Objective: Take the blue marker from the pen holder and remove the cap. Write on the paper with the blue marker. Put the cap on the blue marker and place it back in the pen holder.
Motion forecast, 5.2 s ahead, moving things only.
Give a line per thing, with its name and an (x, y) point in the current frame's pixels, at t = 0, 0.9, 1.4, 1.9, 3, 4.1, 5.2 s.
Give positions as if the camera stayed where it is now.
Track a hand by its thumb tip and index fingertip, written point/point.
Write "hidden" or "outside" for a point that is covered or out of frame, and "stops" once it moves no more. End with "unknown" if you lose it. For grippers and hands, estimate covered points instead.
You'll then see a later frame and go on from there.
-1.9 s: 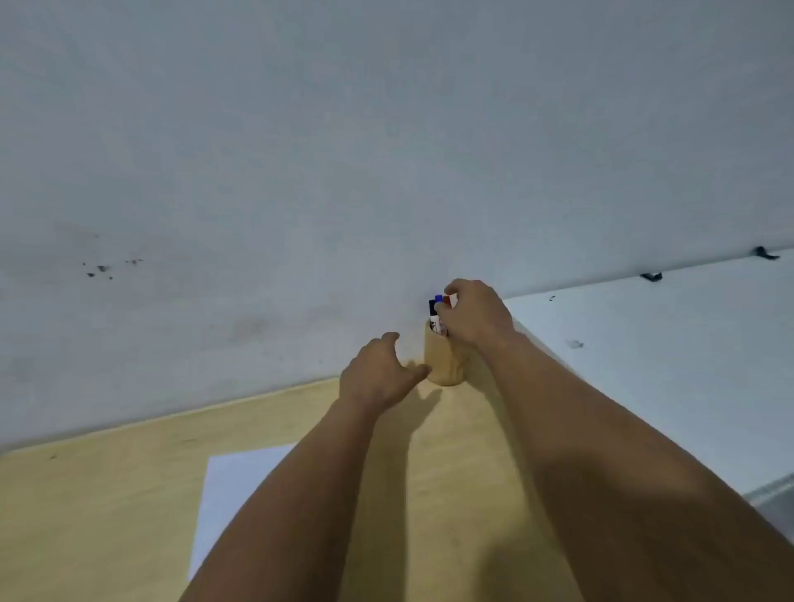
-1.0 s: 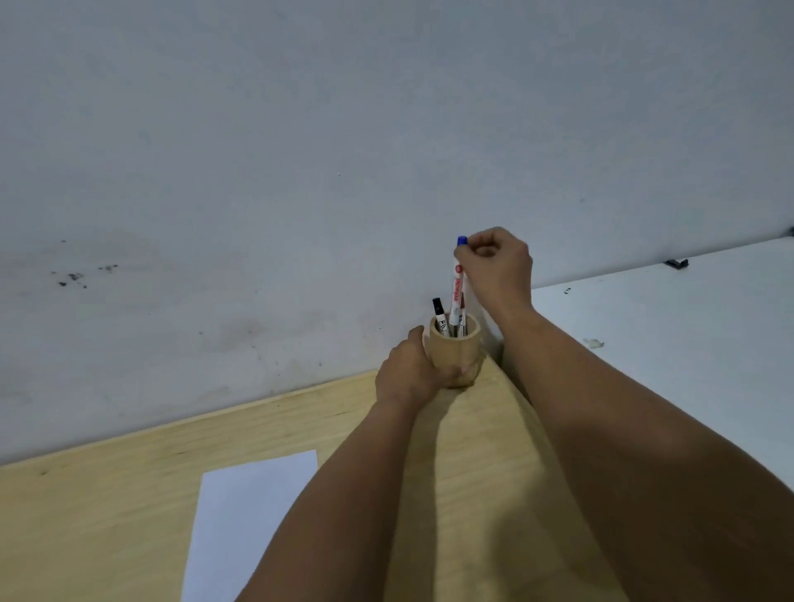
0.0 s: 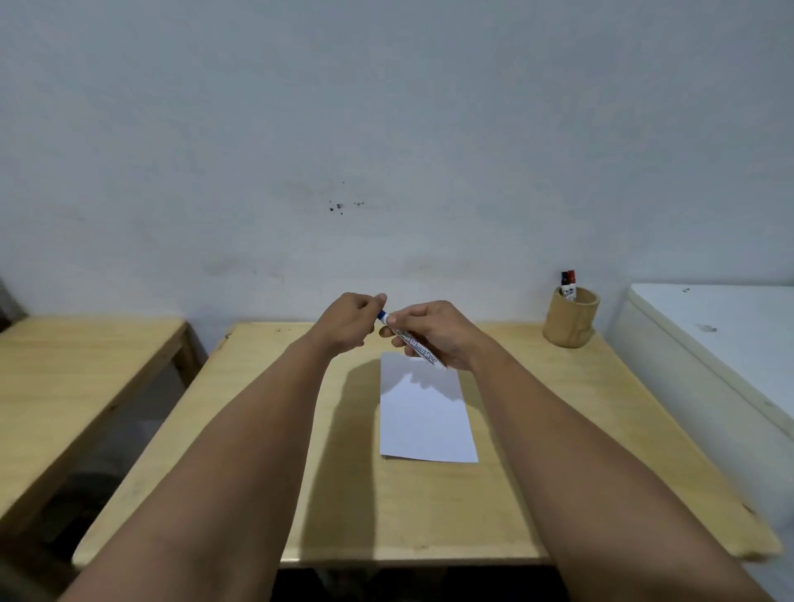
blue marker: (414, 344) (445, 307) (449, 313) (413, 334) (405, 343) (426, 309) (419, 329)
blue marker cap: (382, 315) (350, 345) (350, 349) (350, 349) (350, 349) (359, 312) (387, 283)
left hand: (381, 293)/(378, 326) (359, 345)/(338, 350) (392, 420)/(387, 373) (393, 427)/(385, 372) (392, 424)/(367, 367) (352, 309)/(357, 308) (381, 275)/(385, 276)
right hand: (390, 322)/(387, 327) (438, 306)/(426, 292) (425, 315)/(424, 311) (385, 323)/(387, 345) (384, 348)/(386, 360) (420, 329)/(407, 296) (410, 313)/(410, 300)

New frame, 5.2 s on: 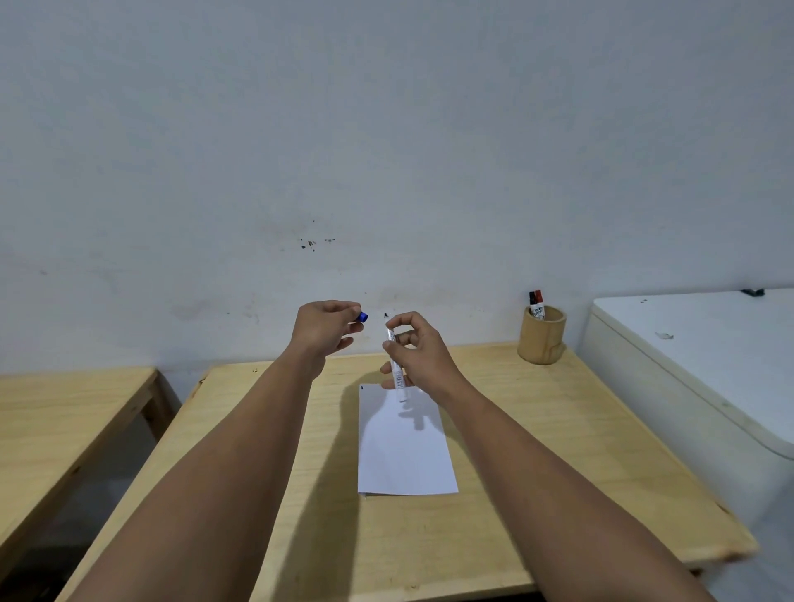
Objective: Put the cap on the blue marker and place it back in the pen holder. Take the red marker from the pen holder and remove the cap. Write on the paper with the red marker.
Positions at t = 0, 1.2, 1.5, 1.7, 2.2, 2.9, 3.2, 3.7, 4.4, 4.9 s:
blue marker: (396, 360) (478, 324) (561, 287) (559, 283) (535, 315) stops
blue marker cap: (361, 317) (468, 309) (565, 254) (567, 254) (533, 305) stops
red marker: (541, 309) (541, 309) (541, 309) (541, 309) (541, 308) (472, 310) (391, 344) (404, 351) (418, 353) (393, 368)
red marker cap: (538, 297) (538, 297) (538, 297) (538, 297) (536, 296) (450, 283) (357, 320) (346, 348) (332, 385) (332, 385)
left hand: (355, 309)/(359, 309) (464, 304)/(463, 304) (525, 306)/(507, 283) (550, 332)/(516, 299) (556, 335)/(530, 308) (445, 266)/(447, 302) (356, 294)/(357, 328) (339, 368)/(325, 380) (376, 442)/(367, 396) (377, 467)/(362, 403)
right hand: (386, 344)/(385, 332) (470, 327)/(475, 319) (556, 278)/(559, 272) (554, 273)/(562, 269) (534, 307)/(533, 303) (458, 298)/(451, 297) (369, 329)/(364, 338) (397, 338)/(386, 334) (400, 344)/(390, 351) (366, 365)/(373, 385)

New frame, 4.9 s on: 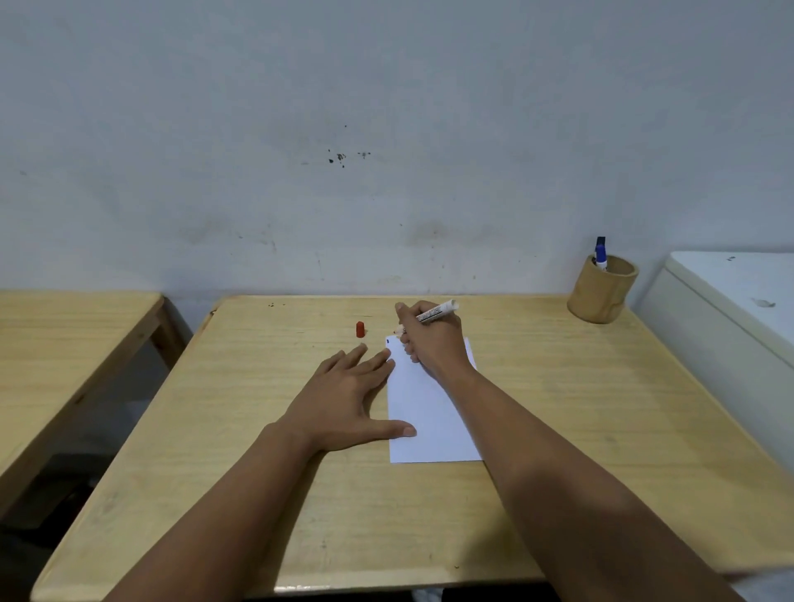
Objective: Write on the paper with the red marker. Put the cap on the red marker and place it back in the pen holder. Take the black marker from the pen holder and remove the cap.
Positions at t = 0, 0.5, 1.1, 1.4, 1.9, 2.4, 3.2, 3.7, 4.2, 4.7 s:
red marker: (429, 315) (426, 322) (422, 322) (429, 318) (451, 291) (430, 296) (513, 278) (632, 245) (603, 258) (603, 258)
red marker cap: (360, 329) (360, 329) (360, 329) (360, 329) (372, 301) (387, 268) (507, 258) (654, 214) hidden hidden
black marker: (602, 258) (602, 258) (602, 258) (602, 258) (602, 258) (602, 258) (602, 258) (602, 258) (608, 250) (608, 230)
black marker cap: (600, 242) (600, 242) (600, 242) (600, 242) (600, 242) (600, 242) (600, 242) (600, 242) (607, 230) (586, 184)
left hand: (412, 426)/(393, 352) (411, 424)/(373, 352) (411, 424)/(371, 350) (413, 421)/(376, 357) (365, 324)/(365, 320) (379, 260)/(385, 258) (503, 255)/(502, 238) (620, 286)/(578, 242) (620, 290)/(588, 259) (551, 201)/(538, 229)
right hand: (400, 309)/(405, 332) (403, 327)/(405, 340) (397, 327)/(399, 342) (402, 317)/(407, 333) (410, 279)/(424, 302) (423, 295)/(425, 283) (507, 283)/(507, 270) (630, 213)/(640, 217) (606, 230)/(605, 242) (593, 195)/(576, 186)

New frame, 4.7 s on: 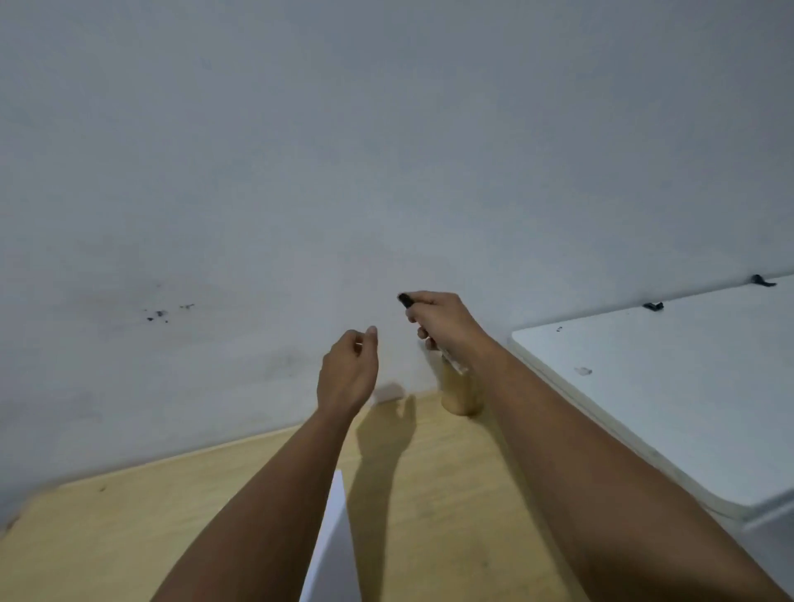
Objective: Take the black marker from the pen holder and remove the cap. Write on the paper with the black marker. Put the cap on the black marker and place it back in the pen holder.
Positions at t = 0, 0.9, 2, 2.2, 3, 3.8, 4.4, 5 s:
black marker: (435, 338) (283, 413) (288, 459) (287, 467) (282, 471) (289, 429) (255, 460) (306, 434)
black marker cap: (406, 300) hidden (204, 492) (204, 492) (204, 492) (209, 488) (206, 438) (289, 423)
left hand: (373, 324)/(376, 347) (179, 443)/(161, 486) outside/(235, 522) outside/(233, 523) outside/(238, 525) (211, 483)/(218, 467) (194, 432)/(203, 432) (282, 414)/(289, 418)
right hand: (412, 310)/(400, 303) (281, 422)/(275, 415) (244, 450)/(258, 481) (248, 466)/(263, 490) (250, 484)/(254, 504) (235, 439)/(257, 447) (250, 470)/(245, 452) (302, 443)/(298, 434)

